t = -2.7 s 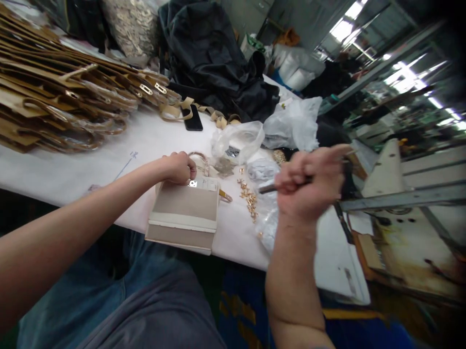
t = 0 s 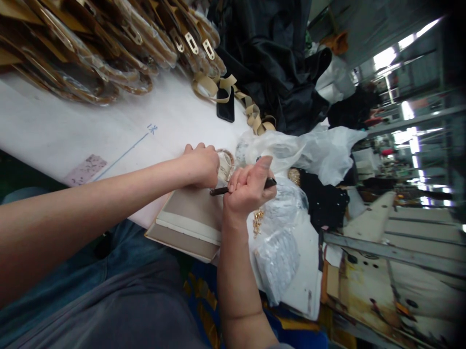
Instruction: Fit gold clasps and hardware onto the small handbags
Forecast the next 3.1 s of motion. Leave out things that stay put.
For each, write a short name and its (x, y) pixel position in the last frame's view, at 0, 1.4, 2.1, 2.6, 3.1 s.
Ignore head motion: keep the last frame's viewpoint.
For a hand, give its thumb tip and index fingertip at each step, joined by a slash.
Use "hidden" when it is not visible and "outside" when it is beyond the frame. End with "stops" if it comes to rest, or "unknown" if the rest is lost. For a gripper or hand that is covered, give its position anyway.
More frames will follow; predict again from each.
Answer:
small mustard and beige handbag: (186, 221) (186, 229) (185, 229) (186, 236) (182, 233)
black metal punch tool: (242, 187) (245, 191) (238, 182) (258, 213) (241, 205)
left hand: (213, 181)/(212, 178) (208, 182)/(210, 179) (207, 186)/(213, 174) (203, 188)/(208, 182) (203, 187)/(209, 181)
right hand: (268, 158)/(248, 187) (280, 156)/(256, 183) (262, 144)/(245, 173) (291, 179)/(259, 205) (265, 169)/(245, 199)

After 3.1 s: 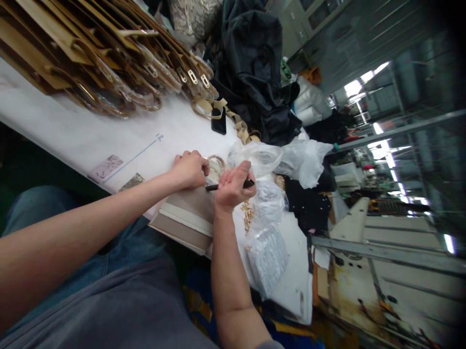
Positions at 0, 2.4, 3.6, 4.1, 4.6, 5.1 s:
small mustard and beige handbag: (185, 217) (190, 216) (185, 220) (190, 220) (196, 212) (204, 211)
black metal punch tool: (229, 185) (230, 171) (229, 182) (243, 188) (254, 187) (261, 207)
left hand: (202, 180)/(206, 177) (200, 180)/(211, 169) (200, 182)/(209, 171) (202, 183)/(212, 172) (207, 182)/(214, 171) (209, 181)/(217, 171)
right hand: (244, 159)/(232, 183) (251, 138)/(241, 159) (250, 155)/(236, 178) (264, 155)/(247, 178) (273, 161)/(257, 184) (253, 195)/(252, 205)

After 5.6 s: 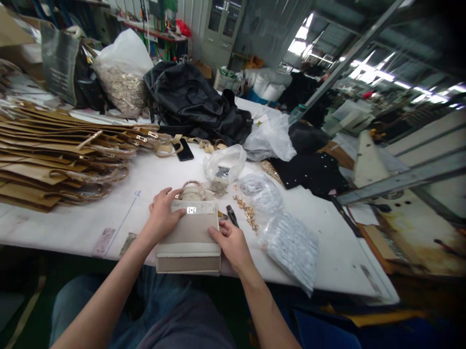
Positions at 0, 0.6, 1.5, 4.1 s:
small mustard and beige handbag: (190, 236) (163, 275) (167, 328) (189, 246)
clear plastic bag of wrapped hardware with pink label: (291, 249) (291, 249) (291, 249) (303, 236)
left hand: (183, 208)/(183, 191) outside/(173, 241) (126, 280)/(89, 212) (162, 227)/(164, 224)
right hand: (210, 228)/(209, 225) outside/(173, 250) (217, 280)/(219, 243) (279, 242)/(278, 233)

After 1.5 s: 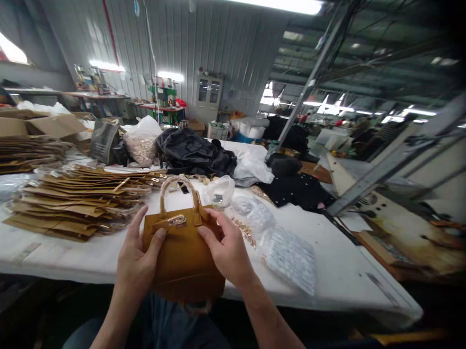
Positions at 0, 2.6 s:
small mustard and beige handbag: (183, 252) (194, 249)
clear plastic bag of wrapped hardware with pink label: (288, 258) (294, 245)
left hand: (166, 230)/(146, 209) (174, 235)/(175, 237)
right hand: (203, 226)/(203, 213) (266, 245)/(265, 240)

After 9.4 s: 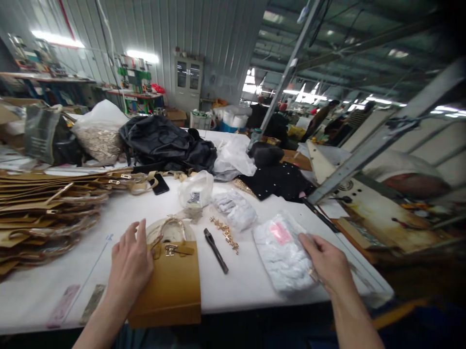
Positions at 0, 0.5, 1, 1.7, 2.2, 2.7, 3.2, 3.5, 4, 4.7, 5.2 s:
small mustard and beige handbag: (167, 281) (171, 281) (155, 284) stops
clear plastic bag of wrapped hardware with pink label: (284, 252) (277, 255) (276, 266) (270, 284) (287, 317) (310, 321) (305, 302) (295, 291) (304, 312) (309, 269) (296, 230)
left hand: (149, 245)/(145, 222) (169, 257)/(169, 235) (185, 301)/(180, 272) (288, 307)/(283, 286) (285, 288)/(291, 303) (294, 283)/(288, 299) (314, 292)/(291, 312) (307, 289)/(282, 305) (295, 276)/(286, 298) (308, 274)/(287, 292) (241, 279)/(239, 269)
right hand: (299, 236)/(299, 239) (287, 236)/(282, 242) (291, 249)/(284, 254) (292, 287)/(282, 284) (295, 297)/(282, 278) (315, 287)/(317, 311) (309, 246)/(312, 273) (306, 237)/(302, 259) (308, 257)/(310, 284) (328, 211)/(330, 236) (313, 221)/(318, 220)

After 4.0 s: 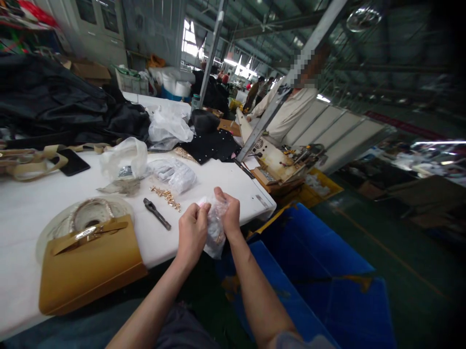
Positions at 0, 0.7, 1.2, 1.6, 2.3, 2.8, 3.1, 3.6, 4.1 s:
clear plastic bag of wrapped hardware with pink label: (213, 226) (220, 199) (223, 179) (222, 180) (221, 182) (230, 180) (234, 179) (224, 178) (224, 178)
left hand: (207, 204)/(201, 222) (216, 201)/(202, 218) (173, 225)/(171, 218) (163, 242)/(171, 234) (157, 246)/(162, 237) (156, 247)/(162, 237) (159, 246)/(164, 237) stops
right hand: (217, 189)/(220, 208) (234, 155)/(236, 173) (231, 168)/(236, 168) unknown

